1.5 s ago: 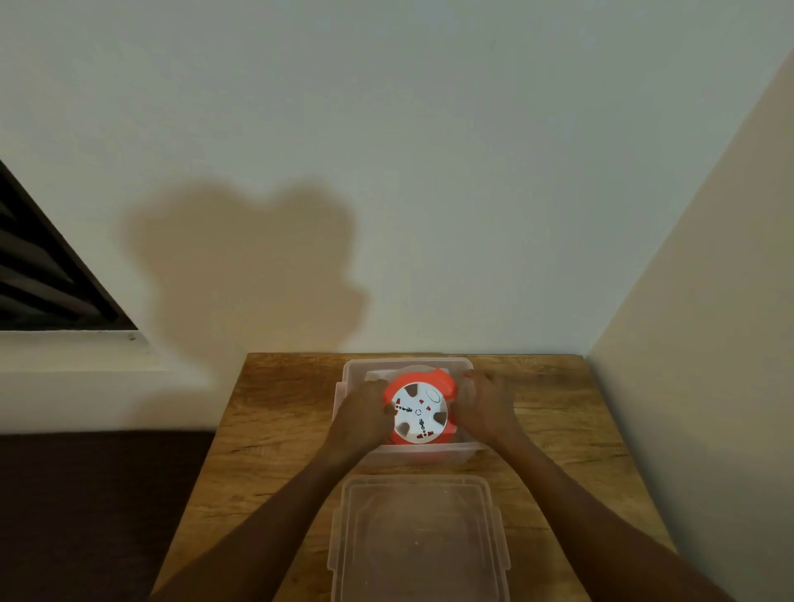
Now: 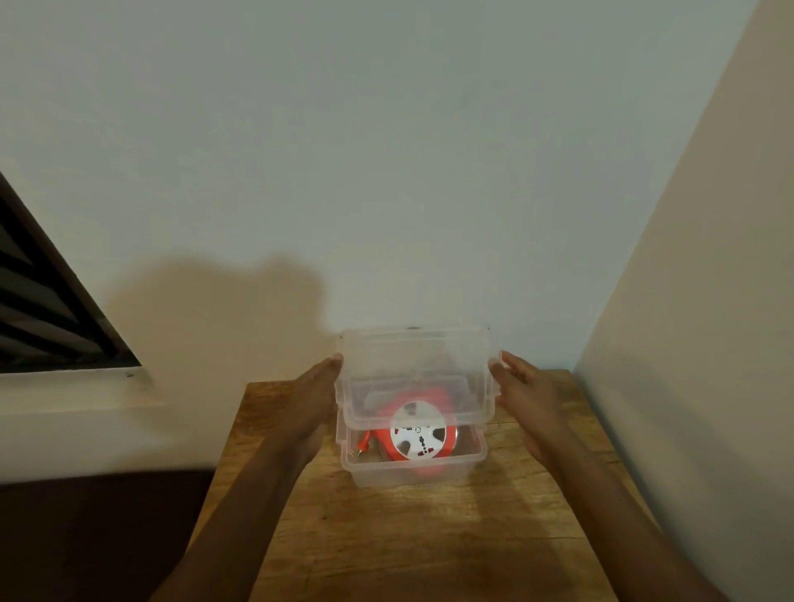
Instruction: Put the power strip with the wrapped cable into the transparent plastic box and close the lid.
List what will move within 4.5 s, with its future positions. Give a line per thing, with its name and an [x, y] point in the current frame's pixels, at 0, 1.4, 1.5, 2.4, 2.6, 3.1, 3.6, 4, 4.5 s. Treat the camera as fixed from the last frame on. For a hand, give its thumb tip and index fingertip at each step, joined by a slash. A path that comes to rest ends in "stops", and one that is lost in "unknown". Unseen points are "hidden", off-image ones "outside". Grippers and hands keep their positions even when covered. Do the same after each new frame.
transparent plastic lid: [417, 376] [408, 415] [407, 418] stops
left hand: [338, 355]/[357, 357] [336, 428]/[336, 416] [333, 425]/[333, 416] [340, 464]/[347, 461] [331, 446]/[348, 454] [345, 433]/[354, 449] [343, 432]/[351, 443] [345, 432]/[353, 442] [346, 436]/[349, 448]
right hand: [494, 360]/[497, 350] [474, 426]/[482, 409] [474, 429]/[481, 410] [470, 432]/[481, 416] [469, 429]/[482, 413] [472, 434]/[486, 424] [468, 431]/[473, 425] [476, 425]/[476, 414] [474, 426]/[475, 410]

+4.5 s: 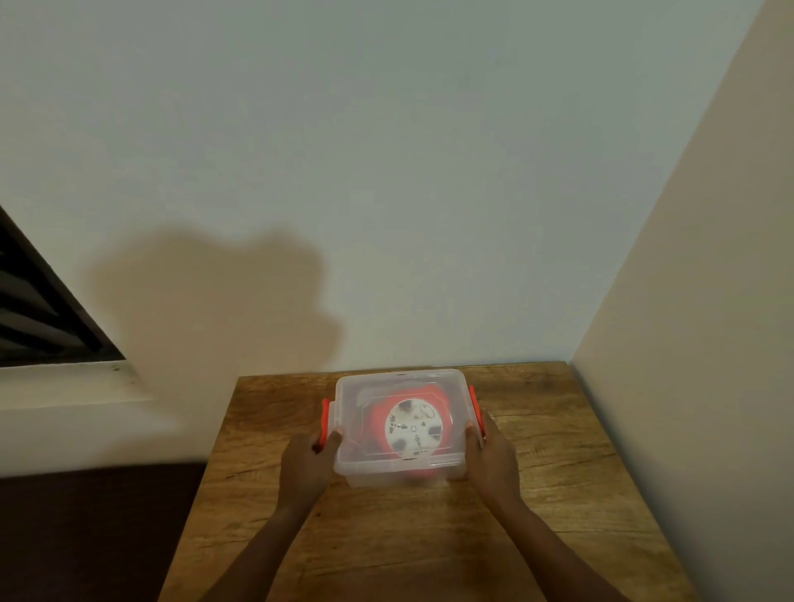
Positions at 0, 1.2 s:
red and white round power strip reel: [412, 426] [540, 364]
transparent plastic lid: [402, 420] [532, 358]
transparent plastic box with red latches: [402, 432] [534, 372]
left hand: [339, 433]/[343, 446] [481, 376]/[481, 360]
right hand: [471, 422]/[472, 406] [606, 364]/[600, 339]

